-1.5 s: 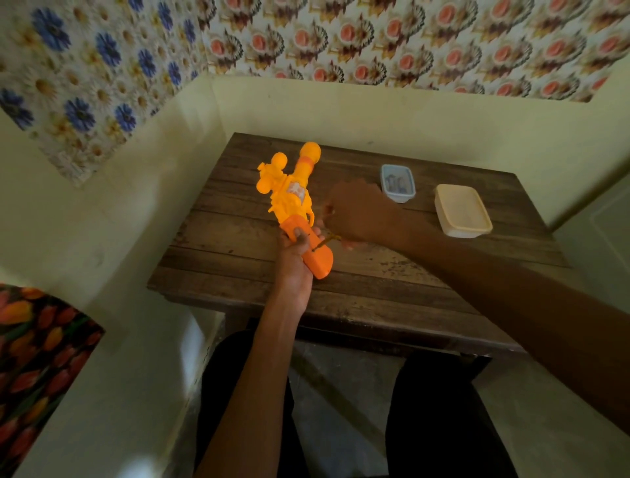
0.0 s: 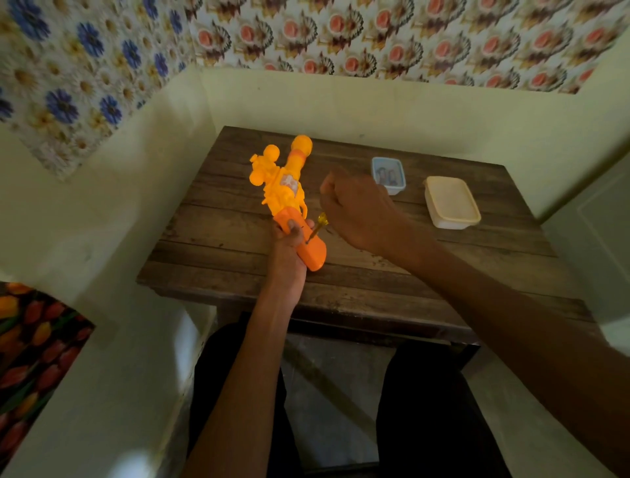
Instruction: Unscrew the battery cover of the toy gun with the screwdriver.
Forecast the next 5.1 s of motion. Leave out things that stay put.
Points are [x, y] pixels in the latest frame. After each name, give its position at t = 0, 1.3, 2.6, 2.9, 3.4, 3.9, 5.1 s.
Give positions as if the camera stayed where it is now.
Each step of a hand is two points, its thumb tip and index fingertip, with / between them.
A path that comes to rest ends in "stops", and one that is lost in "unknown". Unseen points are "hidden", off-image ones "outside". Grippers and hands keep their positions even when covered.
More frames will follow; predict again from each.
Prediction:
orange and yellow toy gun: [286, 195] [292, 193] [292, 192] [295, 188] [348, 186] [357, 182] [355, 175]
yellow screwdriver: [320, 223] [346, 226] [362, 211] [348, 207] [384, 215] stops
left hand: [309, 212]/[295, 205] [307, 219]/[301, 206] [308, 221]/[300, 206] [309, 221]/[303, 204] [354, 217]/[338, 199] [363, 208]/[341, 189] [361, 197]/[341, 181]
right hand: [324, 190]/[325, 190] [344, 203]/[342, 209] [368, 213]/[361, 217] [355, 215]/[353, 215] [343, 246]/[329, 229] [354, 252]/[339, 230] [345, 236]/[341, 228]

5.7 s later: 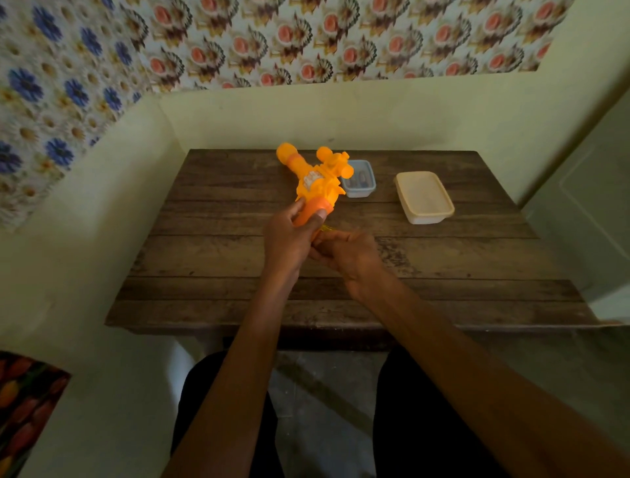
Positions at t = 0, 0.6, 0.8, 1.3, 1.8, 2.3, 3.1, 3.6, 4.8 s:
orange and yellow toy gun: [316, 185] [316, 185] [316, 184] [316, 184] [317, 184] [317, 184] [313, 185] [269, 199] [254, 223]
left hand: [324, 208]/[306, 194] [322, 210]/[308, 195] [321, 208]/[307, 192] [324, 205]/[310, 192] [323, 204]/[308, 191] [324, 208]/[309, 194] [319, 206]/[305, 193] [268, 210]/[278, 209] [281, 238]/[282, 235]
right hand: [315, 246]/[310, 242] [314, 249]/[311, 242] [314, 248]/[311, 242] [314, 246]/[311, 239] [315, 246]/[312, 238] [317, 246]/[314, 239] [315, 245]/[313, 239] [320, 247]/[314, 246] [404, 245]/[400, 249]

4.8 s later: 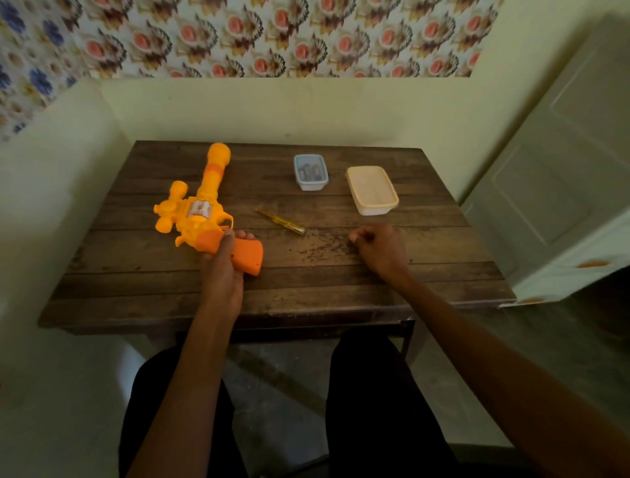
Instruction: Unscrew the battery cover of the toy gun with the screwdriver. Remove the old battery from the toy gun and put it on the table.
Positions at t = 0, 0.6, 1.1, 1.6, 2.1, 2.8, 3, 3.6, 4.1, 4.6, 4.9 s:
orange and yellow toy gun: [204, 215] [203, 219] [207, 217] [195, 220] [193, 213] [191, 214] [190, 214] [193, 217] [187, 207] [183, 201] [188, 207]
orange battery cover: [243, 254] [242, 257] [249, 255] [235, 258] [230, 258] [218, 253] [217, 255] [226, 259] [149, 276] [141, 269] [141, 269]
left hand: [233, 229]/[233, 226] [235, 234]/[240, 234] [244, 234]/[236, 233] [234, 242]/[224, 236] [230, 240]/[230, 238] [205, 229]/[218, 229] [207, 230]/[219, 230] [226, 249]/[219, 251] [155, 267]/[146, 261] [158, 238]/[172, 236] [203, 225]/[220, 224]
right hand: [353, 234]/[350, 238] [364, 233]/[356, 232] [242, 275]/[244, 243] [229, 277]/[241, 257] [229, 277]/[229, 248] [226, 270]/[233, 240] [221, 277]/[233, 249] [239, 275]/[241, 239] [230, 269]/[237, 232] [220, 267]/[234, 230] [224, 274]/[232, 235]

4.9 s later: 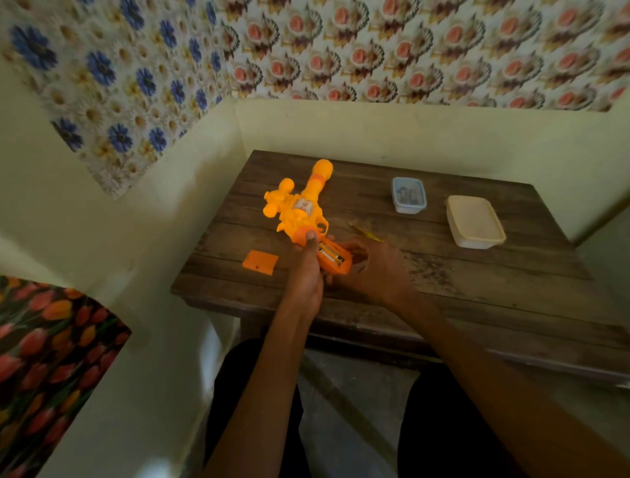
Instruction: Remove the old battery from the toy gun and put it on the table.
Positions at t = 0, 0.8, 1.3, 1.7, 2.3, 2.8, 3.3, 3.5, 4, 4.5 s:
yellow screwdriver: [367, 233] [367, 233] [368, 230] [349, 223] [328, 218] [322, 226] [330, 218] [325, 216] [307, 210] [332, 200]
AA battery: [333, 251] [335, 260] [333, 262] [326, 259] stops
AA battery: [330, 256] [332, 265] [330, 266] [323, 264] stops
left hand: [312, 232]/[326, 233] [318, 242]/[313, 239] [318, 246]/[309, 237] [307, 242]/[307, 235] [302, 243]/[304, 234] [301, 242]/[303, 234] [301, 243]/[301, 235] [303, 243]/[302, 236] [306, 244]/[306, 240] [306, 244]/[305, 241]
right hand: [326, 280]/[336, 245] [381, 247]/[387, 243] [375, 233]/[375, 238] [352, 210]/[352, 216] [329, 204]/[333, 215] [325, 220]/[325, 224] [331, 207]/[332, 214] [322, 204]/[327, 212] [300, 192]/[304, 206] [334, 181]/[325, 191]

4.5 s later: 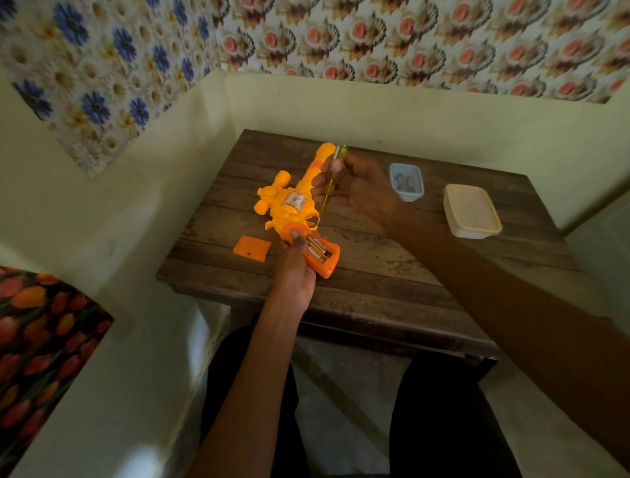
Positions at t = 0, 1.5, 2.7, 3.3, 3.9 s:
yellow screwdriver: [331, 184] [309, 188] [314, 190] [323, 221] [345, 183]
AA battery: [320, 245] [318, 244] [318, 247] [319, 244] [322, 226]
right hand: [332, 165]/[323, 175] [306, 170]/[297, 180] [303, 171]/[297, 194] [316, 230]/[314, 223] [322, 215]/[324, 207]

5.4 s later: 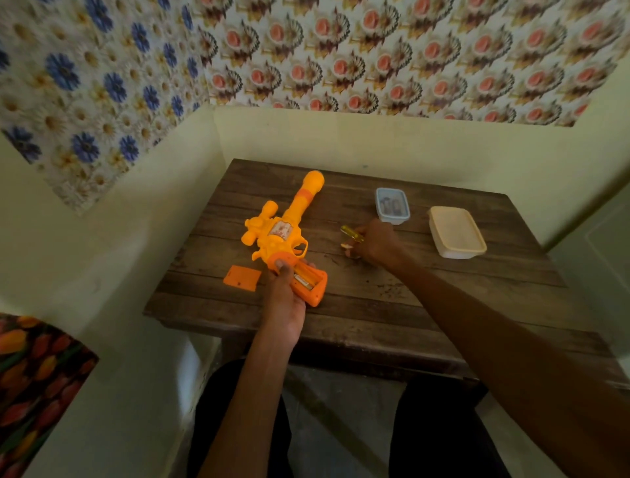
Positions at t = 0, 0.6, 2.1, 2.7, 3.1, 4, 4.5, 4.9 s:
yellow screwdriver: [355, 236] [359, 234] [301, 225] [299, 227] [296, 225] [284, 228] [313, 254] [314, 251]
right hand: [341, 254]/[354, 240] [354, 249]/[358, 228] [298, 217]/[301, 197] [295, 217]/[298, 195] [283, 218]/[291, 194] [265, 211]/[262, 194] [313, 263]/[298, 260] [299, 259]/[295, 260]

